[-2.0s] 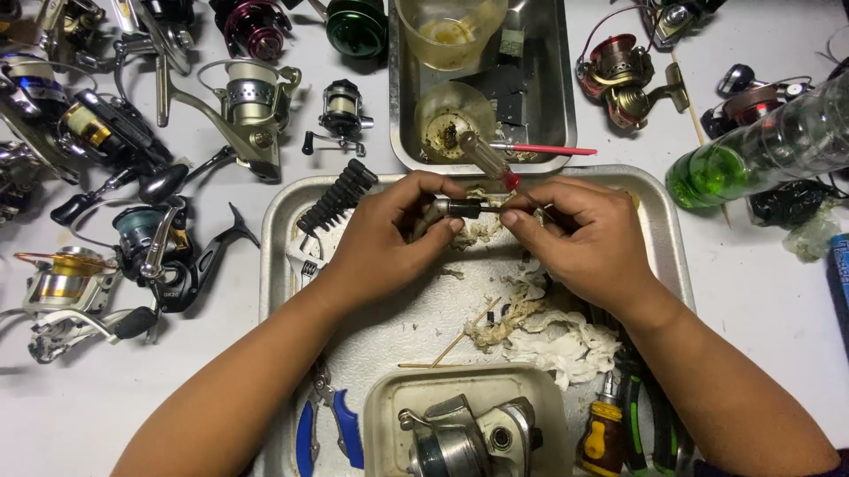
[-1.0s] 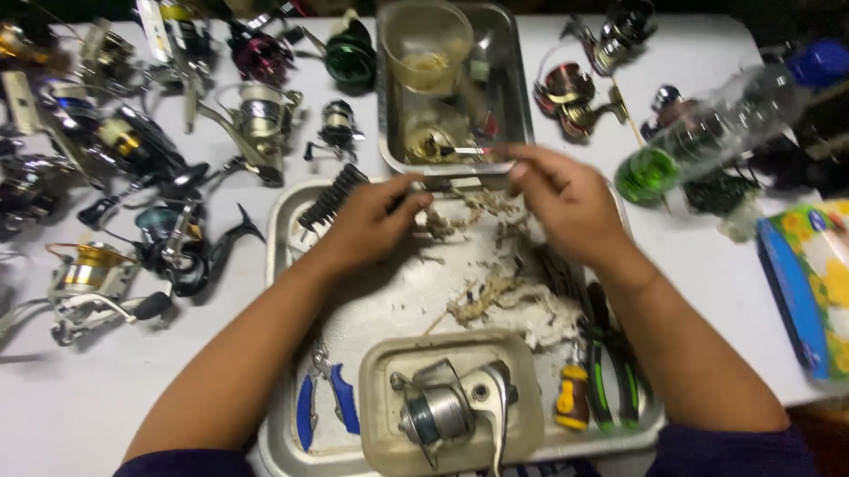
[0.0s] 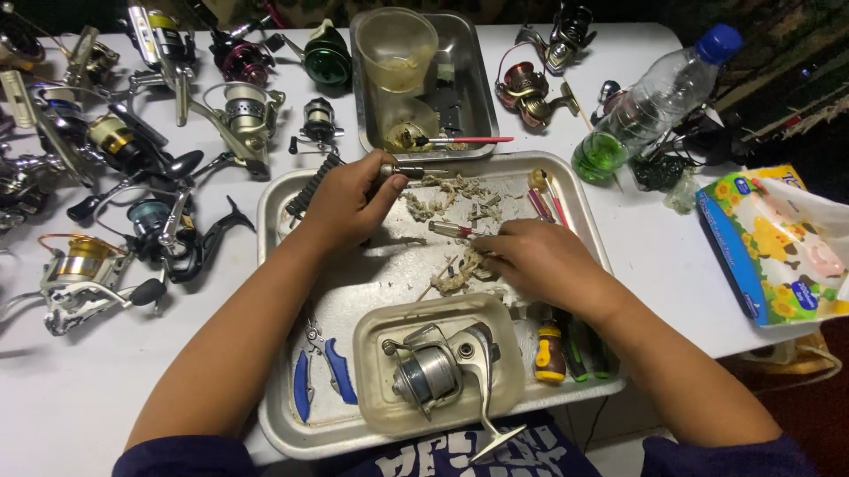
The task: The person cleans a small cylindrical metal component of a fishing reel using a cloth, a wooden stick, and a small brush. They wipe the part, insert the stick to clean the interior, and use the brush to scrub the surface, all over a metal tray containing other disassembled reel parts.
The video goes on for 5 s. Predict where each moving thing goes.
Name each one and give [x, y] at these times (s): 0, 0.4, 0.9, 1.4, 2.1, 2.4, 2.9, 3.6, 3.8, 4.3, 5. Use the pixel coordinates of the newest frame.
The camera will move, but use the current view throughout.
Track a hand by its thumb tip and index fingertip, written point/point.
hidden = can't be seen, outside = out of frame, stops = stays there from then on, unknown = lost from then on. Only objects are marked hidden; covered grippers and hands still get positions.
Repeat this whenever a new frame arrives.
metal reel crank handle with black knob: [402, 171] [409, 177] [413, 193] [410, 193] [409, 190] [408, 198] [410, 187] [422, 194] [429, 198] [422, 196] [434, 207]
stained white wiping cloth: [471, 270] [491, 252] [438, 223] [435, 221] [437, 221] [444, 229] [476, 205] [465, 189] [465, 208] [450, 211] [448, 231]
left hand: [399, 181]/[397, 180] [406, 189]/[404, 183] [425, 210]/[423, 199] [421, 205]/[423, 207] [427, 195]/[431, 202] [425, 201]/[426, 201] [416, 195]/[421, 187] [423, 207]/[430, 188] [428, 210]/[437, 191] [430, 205]/[430, 199] [435, 208]/[441, 206]
right hand: [489, 267]/[483, 250] [493, 237]/[486, 229] [439, 204]/[427, 202] [434, 203]/[427, 193] [441, 198]/[430, 197] [440, 207]/[436, 196] [507, 168]/[493, 153] [481, 196]/[469, 172] [457, 197]/[446, 177] [440, 216]/[441, 193] [445, 217]/[448, 204]

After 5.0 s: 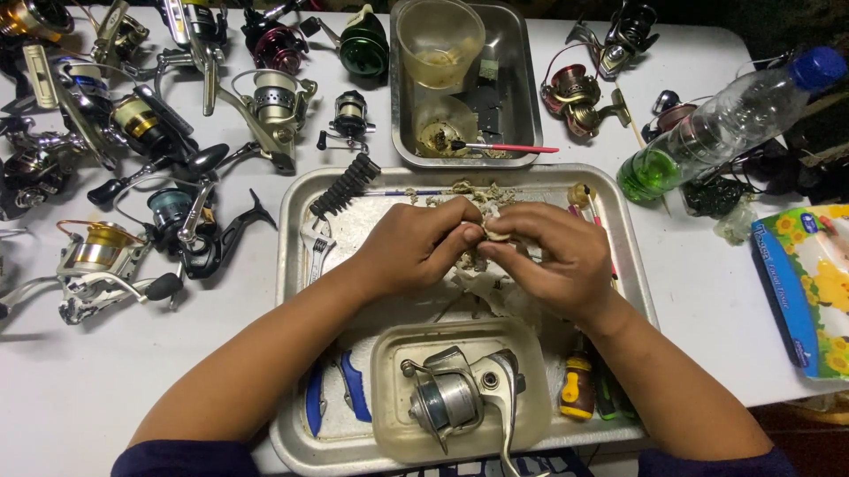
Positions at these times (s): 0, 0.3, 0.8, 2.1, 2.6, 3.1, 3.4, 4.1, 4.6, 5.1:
metal reel crank handle with black knob: [472, 228] [478, 226] [478, 223] [442, 187] [429, 184] [452, 195] [454, 196] [463, 209] [451, 191] [416, 153]
stained white wiping cloth: [486, 257] [489, 259] [493, 255] [465, 257] [472, 249] [489, 250] [488, 256] [509, 248] [514, 236] [510, 238]
left hand: [474, 231]/[478, 226] [477, 230]/[482, 220] [478, 232]/[480, 219] [428, 152]/[438, 161] [451, 187]/[456, 158] [451, 177]/[448, 183] [455, 192]/[450, 192] [465, 206]/[459, 206] [480, 207]/[452, 149] [441, 169]/[468, 168]
right hand: [484, 242]/[490, 229] [490, 237]/[491, 228] [488, 235]/[489, 215] [469, 226]/[451, 207] [481, 235]/[467, 231] [501, 214]/[477, 217] [517, 214]/[482, 228] [499, 224]/[492, 194] [497, 231]/[510, 222] [495, 226]/[503, 220]

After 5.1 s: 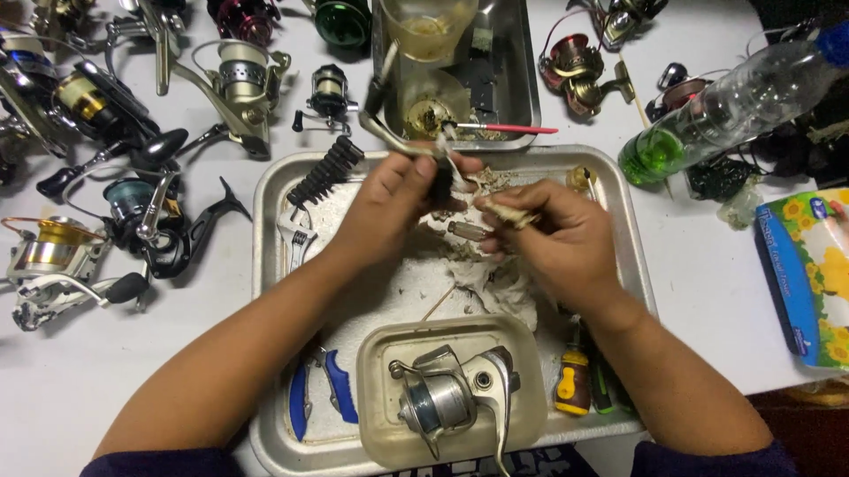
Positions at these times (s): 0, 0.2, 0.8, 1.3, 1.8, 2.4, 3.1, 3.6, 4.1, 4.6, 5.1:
metal reel crank handle with black knob: [401, 139] [374, 123] [394, 138] [405, 138] [435, 164] [443, 177] [441, 180] [439, 177] [440, 179] [440, 179] [435, 173]
stained white wiping cloth: [509, 252] [511, 274] [480, 294] [493, 250] stops
thin wooden stick: [439, 303] [439, 303] [439, 303] [438, 265] [568, 126] [561, 177] [557, 185] [555, 191] [559, 204] [558, 222] [548, 230]
left hand: [428, 158]/[459, 155] [405, 140]/[421, 107] [414, 168]/[427, 140] [411, 171]/[438, 148] [455, 206]/[474, 185] [465, 220]/[473, 208] [462, 217]/[475, 201] [463, 217]/[476, 200] [465, 219]/[476, 202] [468, 217]/[480, 199] [464, 215]/[474, 191]
right hand: [490, 219]/[499, 212] [556, 228]/[549, 211] [479, 286]/[469, 277] [474, 264]/[461, 250] [519, 172]/[516, 156] [507, 198]/[519, 187] [501, 200]/[510, 195] [501, 200]/[516, 197] [499, 211]/[515, 206] [499, 219]/[516, 214] [479, 218]/[496, 223]

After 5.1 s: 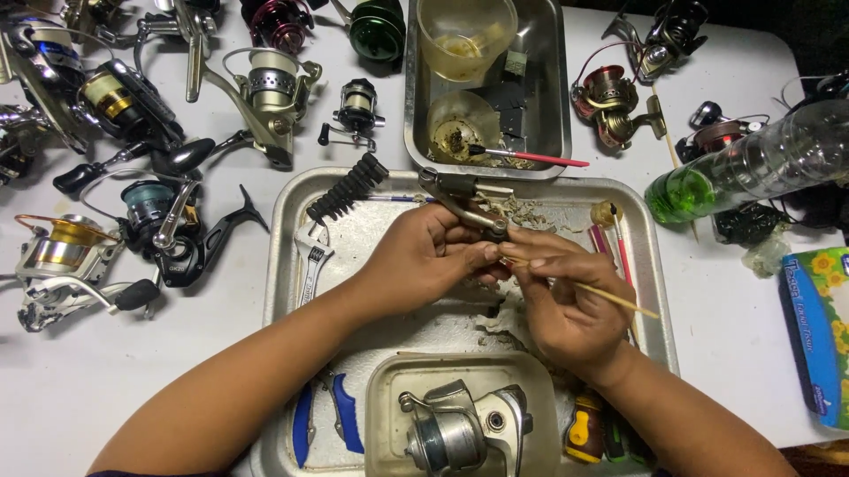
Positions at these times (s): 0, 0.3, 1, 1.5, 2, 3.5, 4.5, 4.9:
thin wooden stick: [585, 286] [605, 272] [595, 289] [601, 277] [587, 269] [593, 273] [573, 278] [579, 274]
left hand: [493, 256]/[503, 230] [498, 262]/[511, 235] [501, 268]/[509, 240] [507, 268]/[513, 244] [500, 260]/[505, 241] [502, 270]/[499, 238] [511, 262]/[501, 230] [513, 262]/[501, 232]
right hand: [510, 263]/[528, 271] [542, 256]/[565, 266] [532, 262]/[550, 272] [535, 255]/[554, 265] [524, 254]/[543, 261] [532, 259]/[551, 264] [518, 257]/[535, 265] [526, 255]/[545, 263]

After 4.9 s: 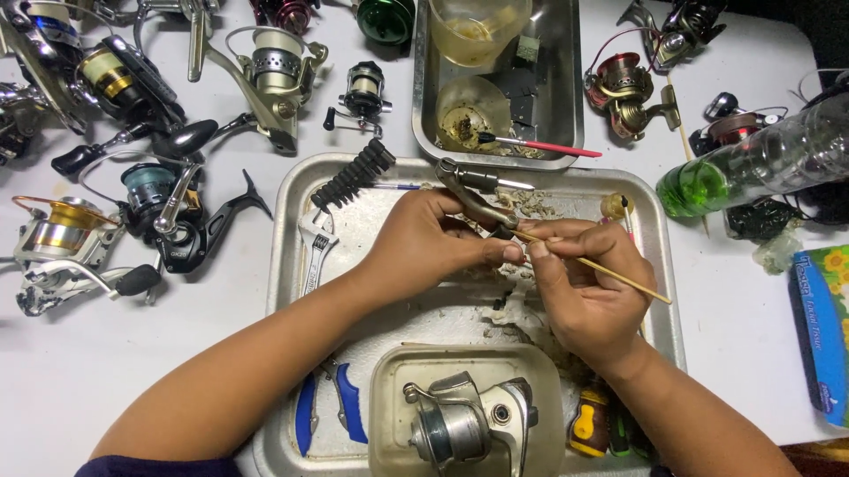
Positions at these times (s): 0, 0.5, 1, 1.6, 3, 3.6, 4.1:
metal reel crank handle with black knob: [478, 203] [472, 203] [470, 200] [476, 207] [523, 190] [518, 186] [513, 186]
thin wooden stick: [592, 265] [580, 264] [579, 265] [579, 265] [578, 271] [569, 280] [567, 286]
left hand: [524, 251]/[512, 220] [519, 251]/[510, 217] [518, 248]/[506, 216] [512, 240]/[500, 214] [504, 239]/[501, 219] [501, 239]/[494, 225] [499, 239]/[484, 231]
right hand: [537, 244]/[556, 253] [525, 242]/[545, 251] [523, 243]/[545, 254] [522, 232]/[541, 250] [521, 234]/[540, 254] [524, 241]/[538, 262] [521, 246]/[534, 267]

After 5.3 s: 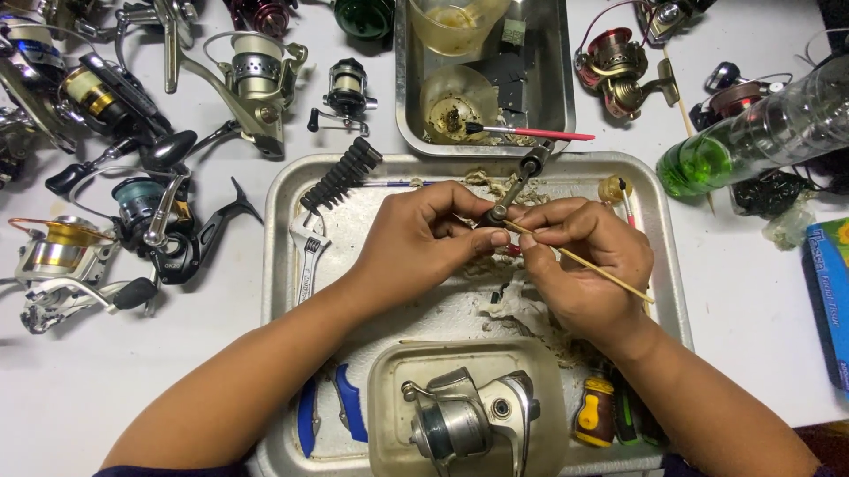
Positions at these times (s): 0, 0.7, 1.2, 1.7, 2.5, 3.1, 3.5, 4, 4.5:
metal reel crank handle with black knob: [515, 189] [510, 179] [519, 180] [522, 182] [529, 188] [534, 193] stops
thin wooden stick: [577, 260] [656, 221] [651, 202] [673, 185] [604, 206] [606, 212] [610, 225] [605, 242] [602, 245]
left hand: [498, 241]/[492, 214] [479, 206]/[498, 195] [483, 212]/[504, 197] [488, 220]/[506, 198] [485, 224]/[505, 205] [495, 232]/[518, 214] [496, 234]/[520, 214] [491, 237]/[508, 211] [494, 236]/[506, 209]
right hand: [522, 235]/[544, 244] [607, 190]/[585, 184] [601, 197]/[569, 179] [644, 190]/[573, 170] [533, 216]/[543, 208] [529, 217]/[538, 213] [530, 223]/[541, 222] [523, 226]/[536, 230] [521, 228]/[534, 232]

